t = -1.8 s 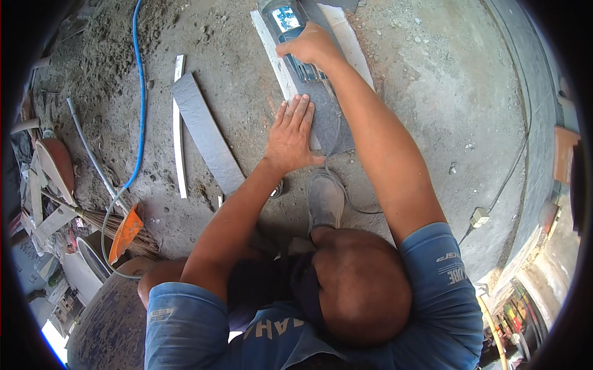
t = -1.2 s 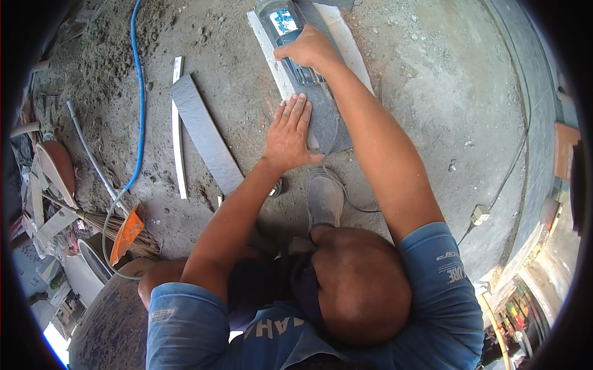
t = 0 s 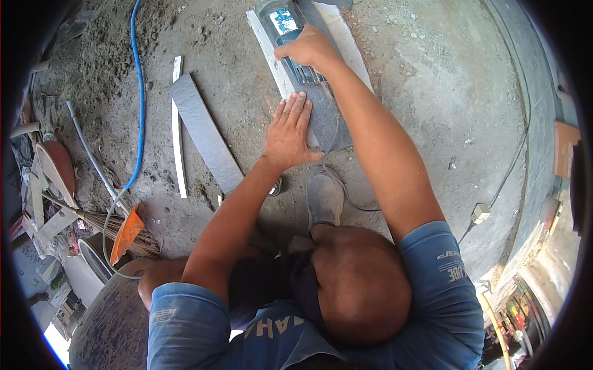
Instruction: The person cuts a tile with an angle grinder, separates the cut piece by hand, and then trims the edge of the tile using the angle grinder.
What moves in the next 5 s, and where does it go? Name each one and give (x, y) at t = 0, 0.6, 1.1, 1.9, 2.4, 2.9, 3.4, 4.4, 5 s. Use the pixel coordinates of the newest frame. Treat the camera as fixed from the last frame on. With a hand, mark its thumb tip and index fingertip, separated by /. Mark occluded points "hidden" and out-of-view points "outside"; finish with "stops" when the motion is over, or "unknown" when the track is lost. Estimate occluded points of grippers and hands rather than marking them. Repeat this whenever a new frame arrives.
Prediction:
blue and gray angle grinder: (290, 35) (292, 38) (291, 39) (294, 43) (294, 43) (296, 46) (296, 47) stops
right hand: (279, 56)/(305, 36) (281, 61)/(308, 41) (281, 61)/(307, 40) (283, 67)/(310, 45) (283, 66)/(309, 45) (286, 69)/(312, 46) (285, 70)/(311, 49) (290, 77)/(315, 54) (290, 77)/(315, 55)

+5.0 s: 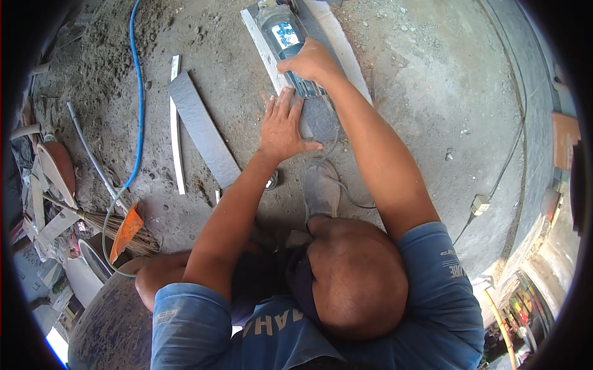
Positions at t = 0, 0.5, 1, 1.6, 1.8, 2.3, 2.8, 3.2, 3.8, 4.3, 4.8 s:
blue and gray angle grinder: (290, 45) (292, 49) (292, 50) (293, 52) (295, 54) (297, 58) (297, 58) (299, 61) (299, 62) (299, 65) (301, 68)
right hand: (282, 70)/(307, 49) (284, 74)/(308, 51) (285, 76)/(309, 54) (287, 78)/(312, 55) (288, 80)/(312, 56) (291, 83)/(314, 62) (291, 84)/(315, 62) (292, 89)/(317, 66) (291, 91)/(319, 64) (294, 93)/(319, 68) (293, 95)/(322, 70)

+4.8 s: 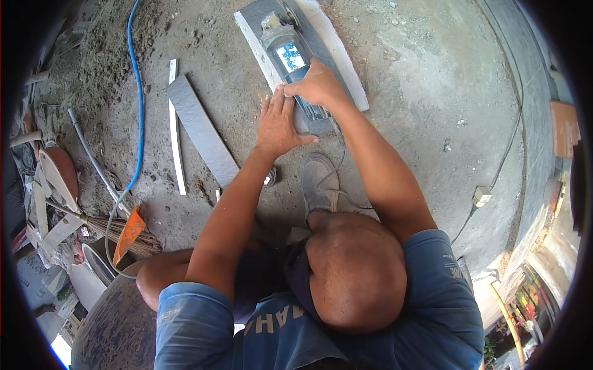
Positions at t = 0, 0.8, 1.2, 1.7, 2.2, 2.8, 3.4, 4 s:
blue and gray angle grinder: (294, 65) (295, 67) (296, 68) (298, 70) (300, 73) (301, 75) (303, 79) (304, 82)

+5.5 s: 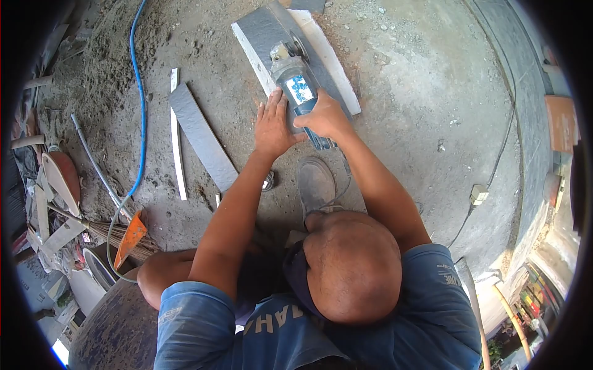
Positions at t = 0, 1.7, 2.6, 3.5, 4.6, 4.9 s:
blue and gray angle grinder: (301, 93) (303, 98) (305, 102) (308, 105) (310, 109) (311, 111)
right hand: (300, 122)/(320, 95) (301, 126)/(321, 100) (304, 133)/(325, 103) (306, 136)/(328, 106) (309, 139)/(331, 110) (308, 141)/(331, 114)

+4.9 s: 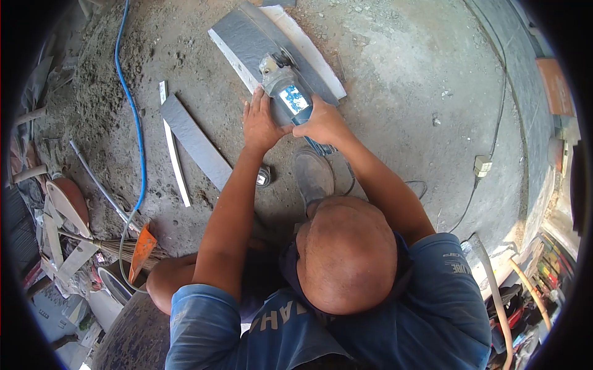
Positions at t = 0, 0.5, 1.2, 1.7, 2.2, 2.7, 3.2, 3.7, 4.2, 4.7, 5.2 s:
blue and gray angle grinder: (295, 101) (295, 102) (300, 108) (299, 107) (301, 110) (304, 113) (305, 113) (307, 117) (310, 119) (310, 120) (314, 124)
right hand: (295, 131)/(316, 101) (295, 131)/(316, 102) (304, 138)/(320, 109) (304, 137)/(318, 110) (307, 140)/(322, 111) (309, 143)/(324, 114) (310, 144)/(324, 118) (312, 146)/(326, 121) (314, 148)/(327, 122) (315, 149)/(328, 124) (318, 154)/(331, 127)

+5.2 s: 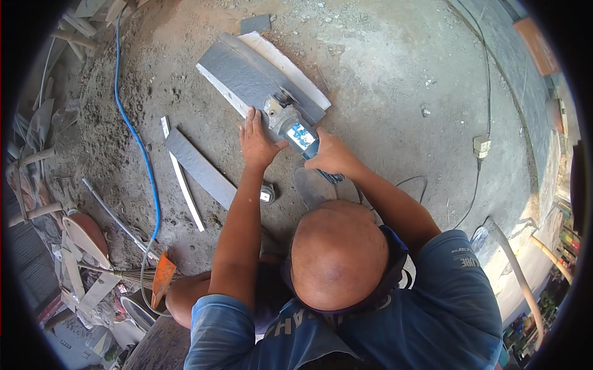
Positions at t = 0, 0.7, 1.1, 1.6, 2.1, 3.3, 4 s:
blue and gray angle grinder: (301, 137) (303, 138) (306, 140) (308, 142) (308, 143) (312, 145) (316, 151)
right hand: (309, 164)/(319, 137) (311, 165)/(320, 141) (312, 166)/(322, 143) (316, 170)/(324, 143) (316, 171)/(324, 140) (320, 174)/(328, 148) (323, 179)/(331, 149)

